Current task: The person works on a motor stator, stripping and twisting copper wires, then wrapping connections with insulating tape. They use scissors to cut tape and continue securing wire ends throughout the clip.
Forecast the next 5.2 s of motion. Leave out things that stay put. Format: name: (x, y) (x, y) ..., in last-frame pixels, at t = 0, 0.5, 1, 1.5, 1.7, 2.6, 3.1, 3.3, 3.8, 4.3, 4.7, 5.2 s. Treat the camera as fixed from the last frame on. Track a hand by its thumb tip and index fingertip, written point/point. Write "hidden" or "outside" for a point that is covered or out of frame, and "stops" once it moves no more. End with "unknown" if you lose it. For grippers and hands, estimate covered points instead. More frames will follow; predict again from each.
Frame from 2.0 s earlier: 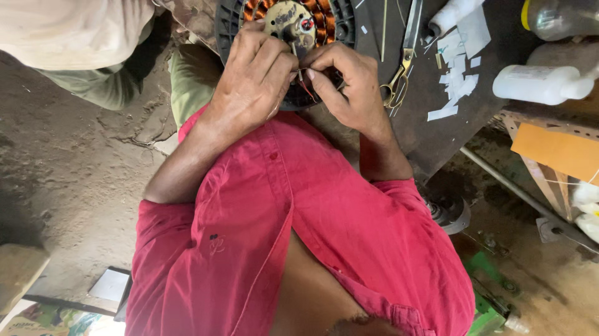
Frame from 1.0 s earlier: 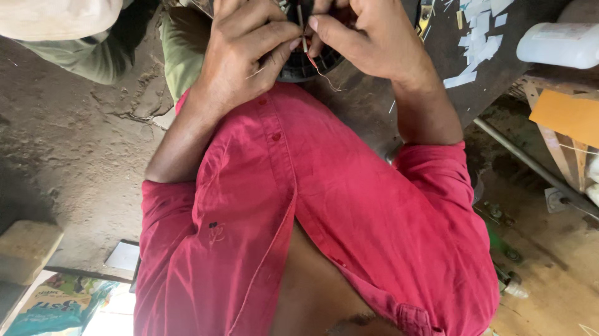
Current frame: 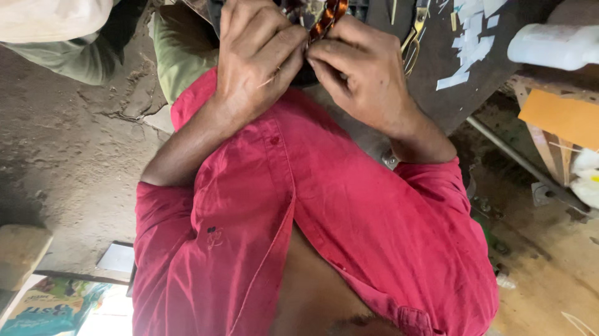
copper-wound motor stator with lead wires on a round black base: (305, 9) (301, 5) (298, 18) (298, 15) (301, 18) (295, 24) (292, 21) (295, 20) (290, 20) (286, 16) stops
left hand: (297, 51)/(302, 37) (296, 56)/(299, 44) (297, 70)/(299, 59) (298, 75)/(301, 63) (296, 76)/(301, 64) (295, 84)/(299, 73) (293, 83)/(296, 72) (293, 82)/(298, 71) (293, 83)/(297, 70) (292, 70)/(280, 59) (294, 69)/(280, 63) (293, 72)/(282, 65)
right hand: (321, 63)/(321, 57) (318, 61)/(322, 56) (323, 53)/(327, 50) (321, 55)/(323, 50) (328, 70)/(330, 68) (325, 77)/(326, 74) (320, 69)/(324, 65) (323, 73)/(327, 70) (323, 79)/(328, 72) (302, 82)/(304, 54) (292, 66)/(305, 55) (292, 70)/(325, 67)

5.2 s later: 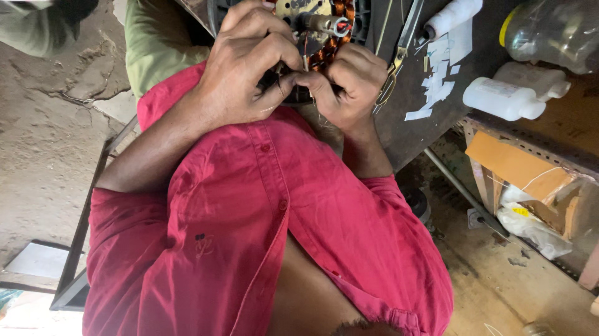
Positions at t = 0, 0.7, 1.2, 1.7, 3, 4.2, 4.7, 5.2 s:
copper-wound motor stator with lead wires on a round black base: (299, 21) (303, 17) (305, 16) (305, 28) (320, 9) (314, 5) stops
left hand: (295, 76)/(288, 68) (293, 74)/(290, 63) (281, 108)/outside (265, 89)/(279, 39) (299, 59)/(323, 52) (324, 78)/(334, 72) (327, 82)/(334, 76) (330, 75)/(335, 70)
right hand: (296, 74)/(327, 77) (299, 74)/(320, 72) (360, 116)/(387, 43) unknown

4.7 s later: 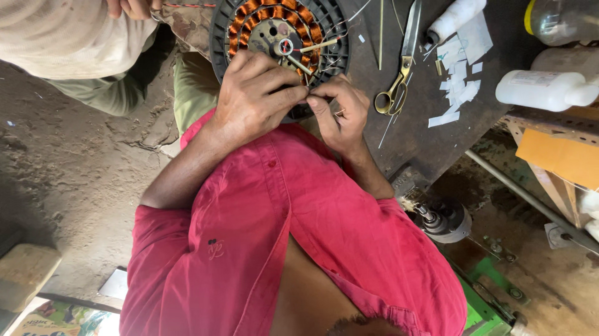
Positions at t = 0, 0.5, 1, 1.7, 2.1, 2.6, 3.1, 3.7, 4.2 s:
left hand: (301, 98)/(303, 91) (302, 92)/(302, 86) (300, 93)/(309, 81) (310, 95)/(311, 85) (308, 91)/(311, 82) (305, 85)/(310, 66) (309, 90)/(310, 81) stops
right hand: (307, 95)/(315, 94) (325, 92)/(330, 90) (317, 93)/(322, 90) (321, 91)/(326, 89) (323, 87)/(329, 85) (325, 80)/(331, 80) (327, 79)/(333, 80) (327, 64)/(333, 70) (324, 91)/(326, 87)

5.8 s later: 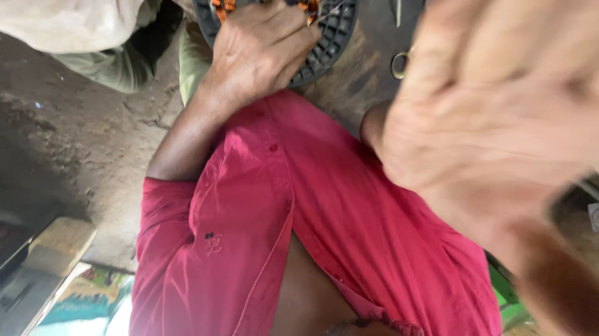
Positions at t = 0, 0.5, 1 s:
copper-wound motor stator with lead wires on a round black base: (268, 6) outside outside
left hand: (302, 47)/(310, 36) (309, 50)/(318, 31) (311, 68)/(329, 41)

